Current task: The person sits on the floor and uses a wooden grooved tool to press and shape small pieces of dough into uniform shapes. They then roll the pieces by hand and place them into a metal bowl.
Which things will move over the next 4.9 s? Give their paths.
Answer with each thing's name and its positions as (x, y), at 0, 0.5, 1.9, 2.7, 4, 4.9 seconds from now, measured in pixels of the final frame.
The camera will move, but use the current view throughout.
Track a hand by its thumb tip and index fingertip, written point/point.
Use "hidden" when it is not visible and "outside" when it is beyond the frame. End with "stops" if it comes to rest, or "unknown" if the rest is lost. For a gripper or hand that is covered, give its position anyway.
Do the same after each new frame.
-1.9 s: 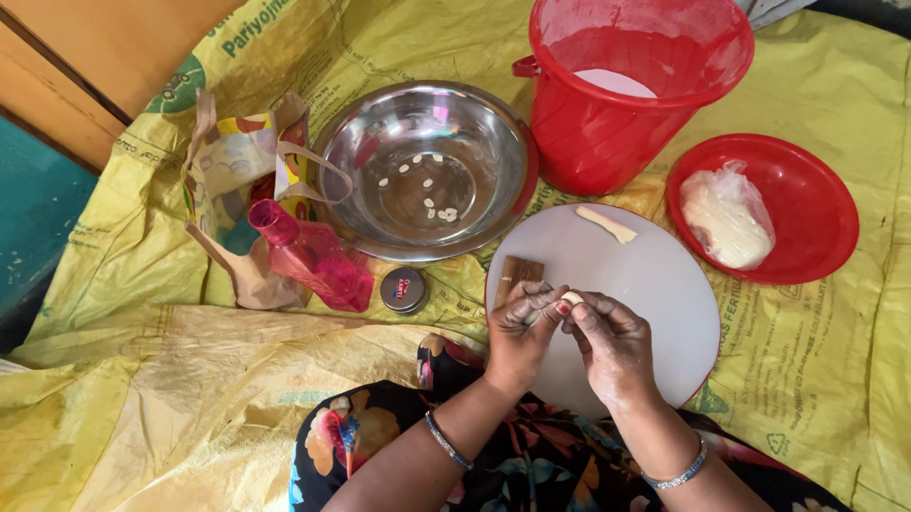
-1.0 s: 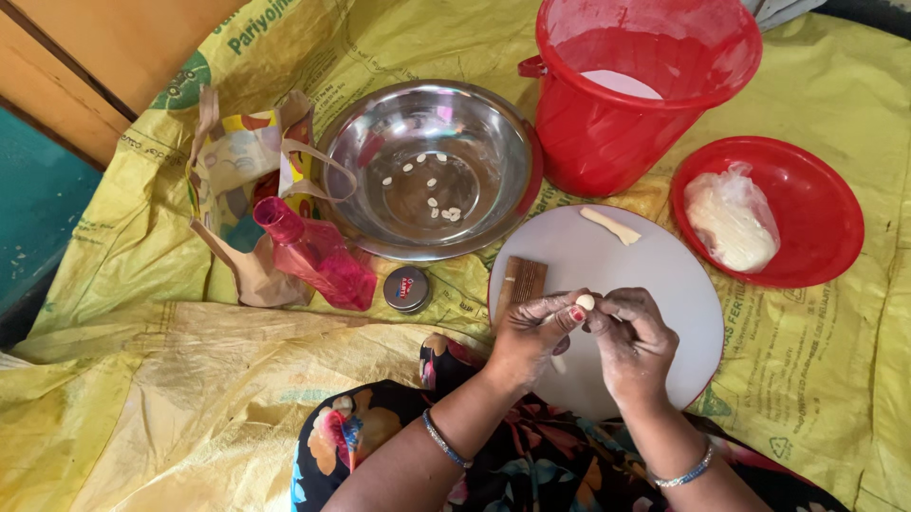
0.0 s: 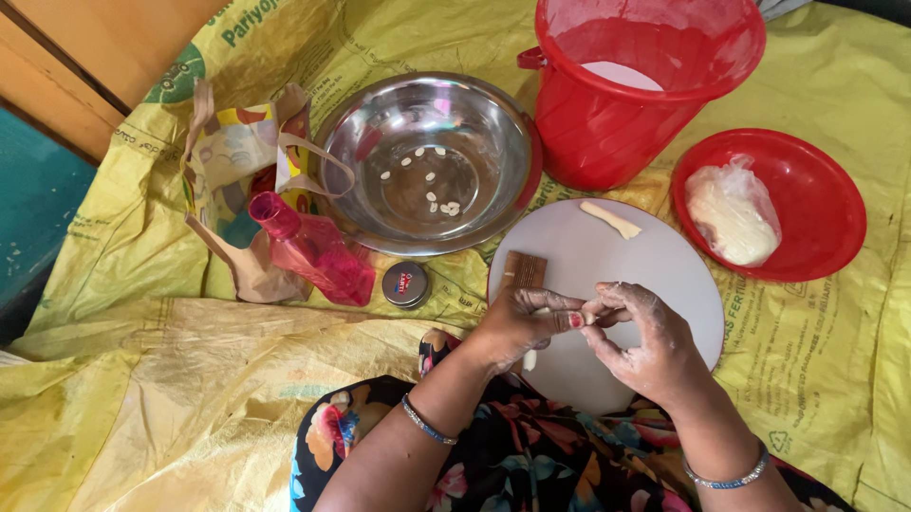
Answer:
left hand: (579, 320)/(581, 311) (577, 317)/(575, 312) (560, 300)/(555, 274) (542, 273)/(564, 274) (533, 321)/(530, 317) (581, 311)/(577, 295)
right hand: (584, 325)/(604, 282) (579, 325)/(596, 281) (575, 319)/(574, 294) (564, 330)/(563, 313) (600, 310)/(592, 298) (597, 308)/(593, 298)

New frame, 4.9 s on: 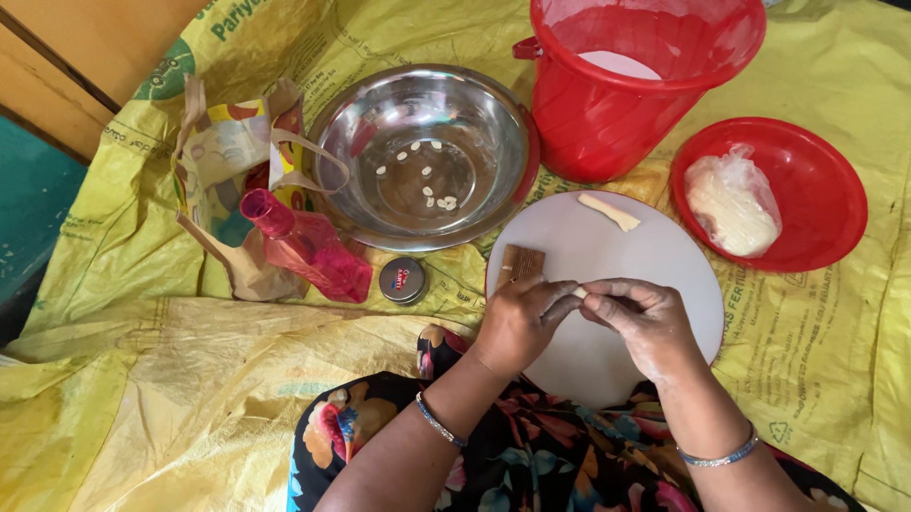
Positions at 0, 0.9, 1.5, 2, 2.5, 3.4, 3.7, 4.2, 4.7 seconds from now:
long dough strip: hidden (550, 355) (548, 356) (538, 353) (536, 356) (513, 340) (529, 343) (544, 350) (538, 354)
small dough piece: (579, 292) (596, 314) (594, 303) (592, 311) (600, 318) (591, 329) stops
left hand: (580, 304)/(576, 288) (587, 321)/(599, 316) (574, 311)/(589, 312) (580, 317)/(586, 317) (581, 323)/(587, 322) (538, 291)/(549, 296) (550, 306)/(563, 296) (567, 317)/(584, 296) (535, 265)/(570, 286)
right hand: (596, 302)/(591, 291) (593, 320)/(596, 302) (596, 314)/(600, 289) (598, 321)/(598, 281) (592, 326)/(597, 289) (614, 308)/(616, 296) (612, 296)/(611, 284) (563, 327)/(563, 302) (558, 339)/(557, 324)

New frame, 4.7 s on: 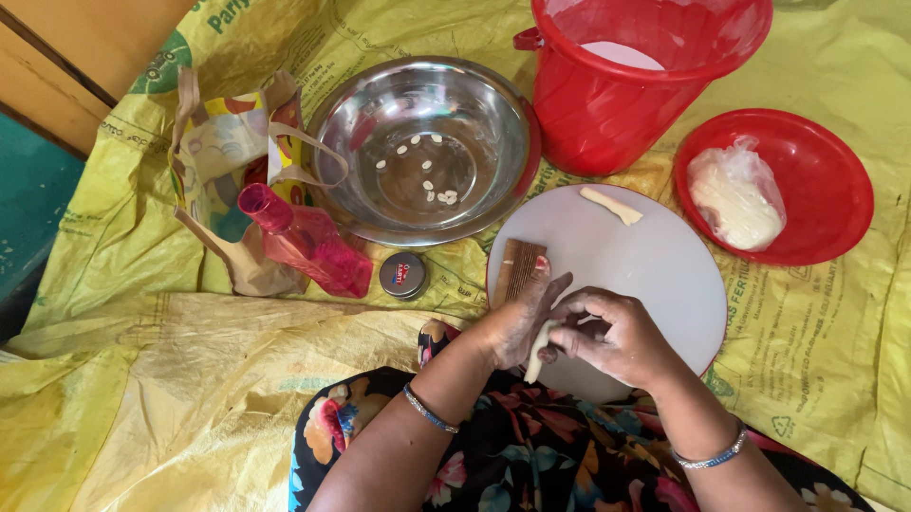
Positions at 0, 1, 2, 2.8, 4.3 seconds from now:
small dough piece: hidden (590, 290) (584, 291) (581, 292) (598, 317)
left hand: (534, 260)/(570, 281) (575, 305)/(575, 292) (580, 304)/(580, 285) (576, 303)/(577, 284) (584, 319)/(589, 302)
right hand: (558, 335)/(557, 320) (603, 294)/(595, 285) (600, 298)/(598, 289) (599, 303)/(585, 291) (592, 328)/(610, 275)

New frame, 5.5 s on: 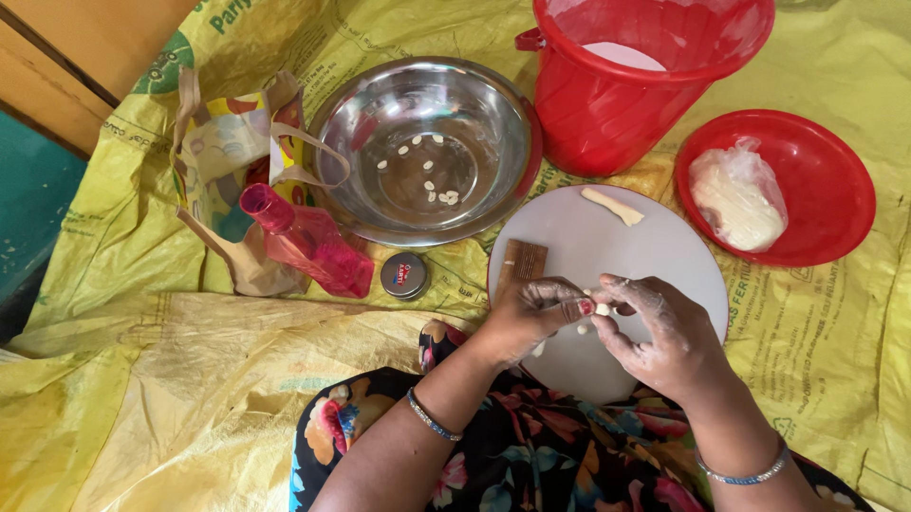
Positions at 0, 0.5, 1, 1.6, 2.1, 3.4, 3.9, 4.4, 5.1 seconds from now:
long dough strip: (538, 348) (529, 341) (519, 350) (537, 347) (545, 357) (541, 294) (544, 295) hidden hidden
small dough piece: (602, 309) (610, 293) (607, 334) (607, 334) (607, 334) (607, 334) (607, 334) (607, 334) hidden
left hand: (589, 310)/(591, 309) (558, 290)/(562, 297) (559, 299)/(563, 300) (533, 269)/(566, 275) (540, 272)/(578, 278) (572, 298)/(570, 292) (575, 302)/(569, 290) (576, 309)/(586, 283) (583, 307)/(592, 298)
right hand: (594, 316)/(608, 278) (603, 308)/(613, 273) (606, 301)/(609, 291) (582, 305)/(580, 293) (557, 347)/(555, 325) (595, 299)/(589, 290) (595, 300)/(589, 290) (612, 292)/(603, 284) (598, 304)/(600, 285)

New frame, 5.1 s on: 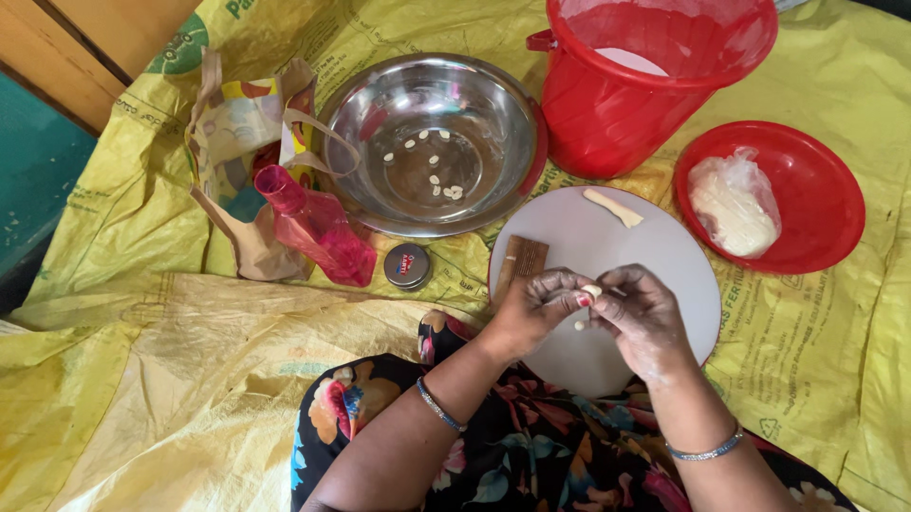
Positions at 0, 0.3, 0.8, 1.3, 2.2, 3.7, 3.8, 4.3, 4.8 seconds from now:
long dough strip: hidden hidden hidden hidden hidden hidden hidden (530, 285) (541, 304)
small dough piece: (592, 290) (586, 293) (596, 285) (587, 288) (578, 278) (598, 302) (598, 303) (617, 312) (631, 318)
left hand: (588, 301)/(597, 294) (585, 297)/(590, 291) (586, 291)/(596, 300) (578, 292)/(584, 295) (578, 283)/(586, 288) (584, 301)/(586, 300) (583, 300)/(585, 300) (540, 263)/(545, 269) (555, 280)/(559, 281)
right hand: (603, 299)/(606, 281) (596, 306)/(598, 289) (601, 296)/(611, 286) (591, 302)/(594, 274) (593, 298)/(604, 263) (593, 307)/(628, 258) (593, 306)/(627, 257) (634, 299)/(642, 272) (626, 295)/(627, 286)

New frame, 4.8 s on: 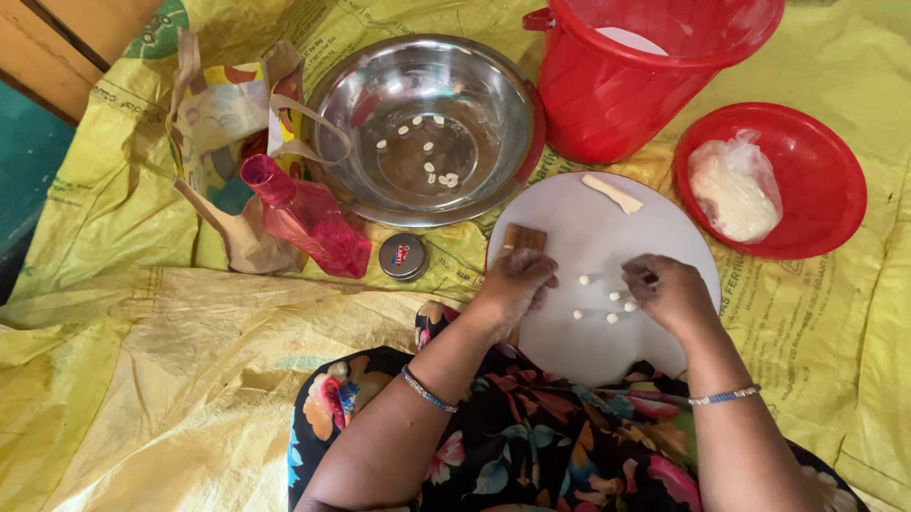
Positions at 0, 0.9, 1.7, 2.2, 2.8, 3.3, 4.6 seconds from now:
long dough strip: (538, 293) (558, 326) hidden hidden hidden hidden hidden
small dough piece: hidden (588, 310) (596, 283) (596, 285) (591, 276) (597, 288) (599, 294)
left hand: (552, 269)/(556, 270) (578, 314)/(582, 264) (585, 291)/(583, 281) (580, 281)/(582, 276) (592, 288)/(584, 268) (593, 300)/(597, 284) (594, 297)/(608, 296)
right hand: (624, 283)/(626, 274) (584, 317)/(583, 292) (614, 283)/(604, 277) (605, 289)/(601, 272) (607, 285)/(602, 274) (612, 292)/(608, 281) (596, 300)/(623, 262)

